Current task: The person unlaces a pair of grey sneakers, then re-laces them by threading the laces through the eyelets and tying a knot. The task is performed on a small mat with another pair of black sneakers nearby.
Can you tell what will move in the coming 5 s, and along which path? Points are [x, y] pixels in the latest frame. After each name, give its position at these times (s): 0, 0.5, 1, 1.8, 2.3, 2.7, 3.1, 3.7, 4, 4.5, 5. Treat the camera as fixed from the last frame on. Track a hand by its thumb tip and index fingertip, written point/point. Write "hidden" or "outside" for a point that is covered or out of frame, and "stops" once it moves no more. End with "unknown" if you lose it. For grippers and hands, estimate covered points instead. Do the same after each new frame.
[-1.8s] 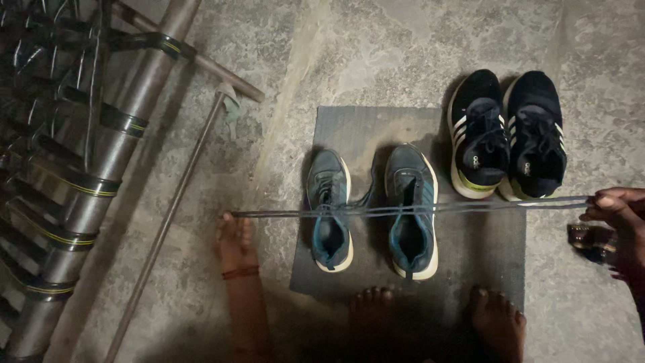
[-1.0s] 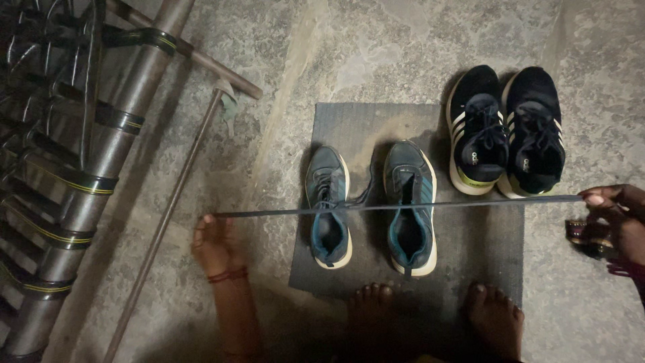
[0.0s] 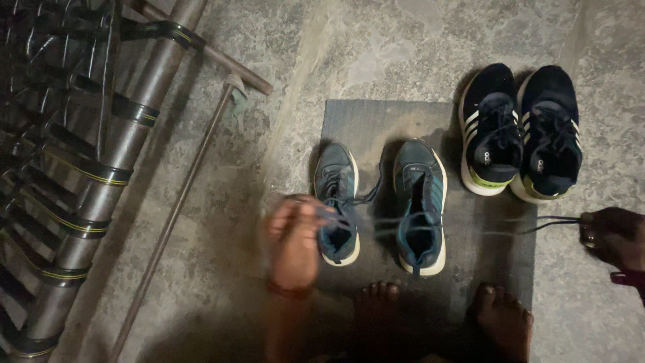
grey shoelace: [443, 227] [473, 233] [421, 220] [407, 146] [407, 150] [407, 146] [407, 144] [436, 118] [429, 130] stops
left hand: [306, 207]/[311, 207] [462, 250]/[459, 245] [270, 213]/[272, 211] [396, 220]/[397, 218] [416, 232]/[416, 228] [425, 235]/[427, 232] [431, 227]/[431, 223] [424, 143]/[426, 136] [420, 169]/[420, 168] stops
right hand: [579, 219]/[577, 213] [477, 263]/[459, 242] [506, 279]/[510, 264] [490, 263]/[494, 261] [436, 227]/[427, 228] [436, 229]/[430, 226] [437, 222]/[429, 214] [439, 134]/[435, 136] [446, 156]/[444, 156] [444, 163]/[443, 162] [448, 158]/[444, 160]

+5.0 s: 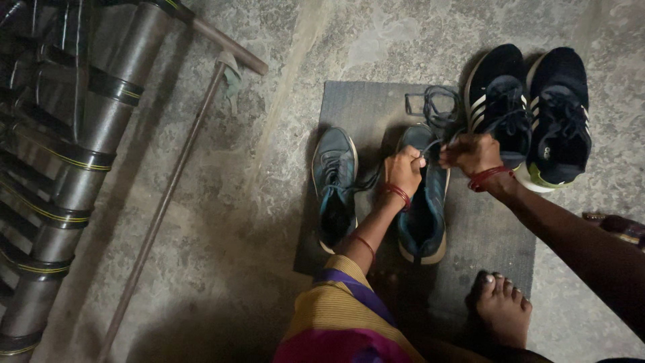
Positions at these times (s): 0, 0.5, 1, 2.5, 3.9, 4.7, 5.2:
left hand: [422, 157]/[419, 156] [424, 162]/[421, 158] [424, 164]/[425, 162] [426, 165]/[425, 159] [421, 166]/[424, 158] [410, 167]/[410, 164] [407, 175]/[405, 170]
right hand: [453, 144]/[448, 146] [444, 158]/[443, 152] [439, 161]/[445, 158] [439, 161]/[441, 160] [439, 162]/[443, 160] [415, 177]/[438, 155] [409, 184]/[434, 160]

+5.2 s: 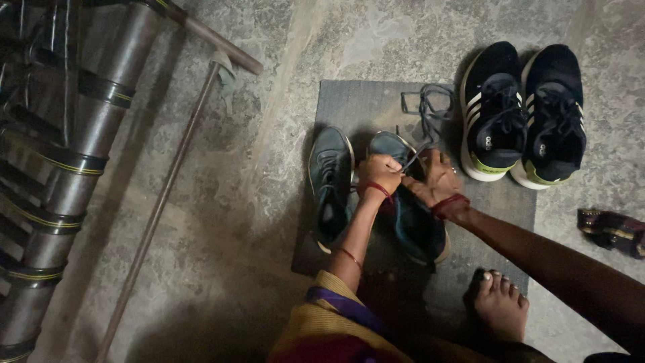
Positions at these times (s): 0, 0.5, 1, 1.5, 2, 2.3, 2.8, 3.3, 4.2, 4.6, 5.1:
grey shoelace: [429, 114] [430, 118] [411, 196] [421, 245] [420, 257] [402, 254] [380, 215] hidden hidden hidden hidden
left hand: [402, 172]/[399, 167] [408, 180]/[404, 172] [380, 272]/[375, 267] outside/[355, 352] outside/[345, 354] [324, 351]/[318, 338] [301, 331]/[296, 318] unknown
right hand: [403, 182]/[428, 157] [420, 175]/[442, 153] [432, 168]/[457, 148] [434, 169]/[446, 155] [447, 156]/[449, 135] [467, 116]/[454, 105] [466, 109]/[458, 106] [457, 138]/[440, 128] [424, 185]/[412, 140] [417, 178]/[413, 131] [438, 162]/[430, 129]

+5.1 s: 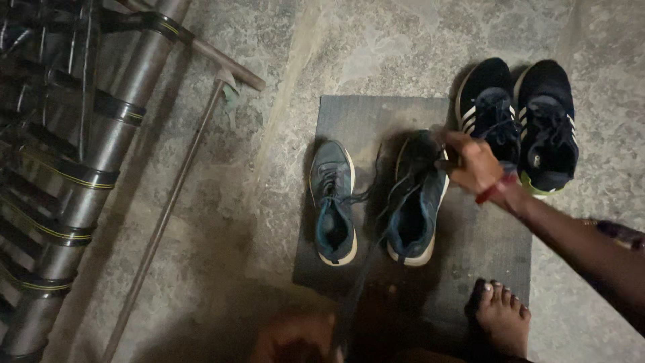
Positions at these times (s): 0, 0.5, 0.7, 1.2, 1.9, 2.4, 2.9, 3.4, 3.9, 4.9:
grey shoelace: hidden [384, 232] [395, 233] [400, 224] [406, 181] [417, 153] [423, 166] [407, 149] [407, 152] [370, 137]
right hand: [437, 168]/[430, 136] [407, 299]/[385, 265] [411, 289]/[397, 262] [430, 281]/[416, 252] [471, 270]/[466, 266] [482, 294]/[487, 285] [481, 293]/[489, 285] [484, 285]/[493, 281] [480, 286]/[492, 280] [444, 200]/[426, 187]

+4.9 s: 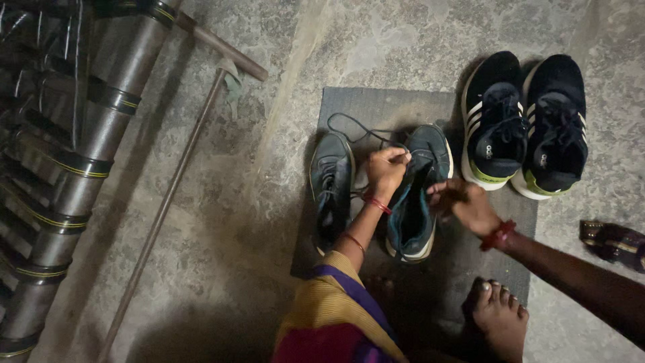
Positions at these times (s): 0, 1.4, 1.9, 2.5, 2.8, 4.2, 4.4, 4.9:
grey shoelace: [373, 135] [376, 131] [374, 131] [375, 130] [374, 132] [436, 190] [443, 218] [461, 232]
grey and teal sneaker: [419, 193] [424, 191] [423, 191] [426, 190] [423, 191] [428, 191] [429, 191] [434, 193]
left hand: [408, 155]/[405, 152] [413, 157]/[412, 154] [414, 159]/[411, 156] [418, 171]/[412, 154] [416, 171]/[412, 159] [414, 171]/[410, 170] [413, 173]/[408, 167] [421, 173]/[414, 167]
right hand: [447, 204]/[429, 189] [426, 165]/[425, 159] [420, 165]/[422, 160] [421, 167]/[420, 157] [421, 169]/[420, 162] [474, 224]/[465, 222] [497, 277]/[495, 272] [484, 292]/[493, 285]

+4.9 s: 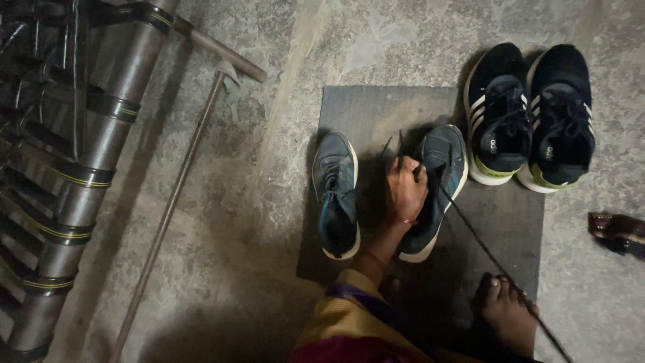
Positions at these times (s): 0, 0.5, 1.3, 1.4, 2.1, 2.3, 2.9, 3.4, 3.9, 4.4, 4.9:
grey shoelace: [469, 227] [439, 192] [434, 185] [434, 183] [433, 182] [434, 185] [418, 203] [424, 208] [426, 212] [440, 205] [430, 191]
left hand: [425, 168]/[417, 162] [428, 221]/[433, 213] [433, 212]/[423, 201] [438, 206]/[427, 197] [431, 192]/[428, 197] [430, 199]/[425, 201] [407, 243]/[403, 244] [415, 252]/[409, 251] [426, 263]/[426, 258] [431, 219]/[429, 217] [444, 140]/[431, 132]
right hand: [493, 287]/[502, 281] [496, 287]/[504, 282] [452, 294]/[437, 295] [457, 266]/[442, 266] [447, 200]/[461, 150] [445, 200]/[455, 150] [445, 197]/[457, 148] [451, 186]/[452, 150] [450, 179]/[458, 170] [442, 205]/[439, 210] [435, 207]/[429, 200]

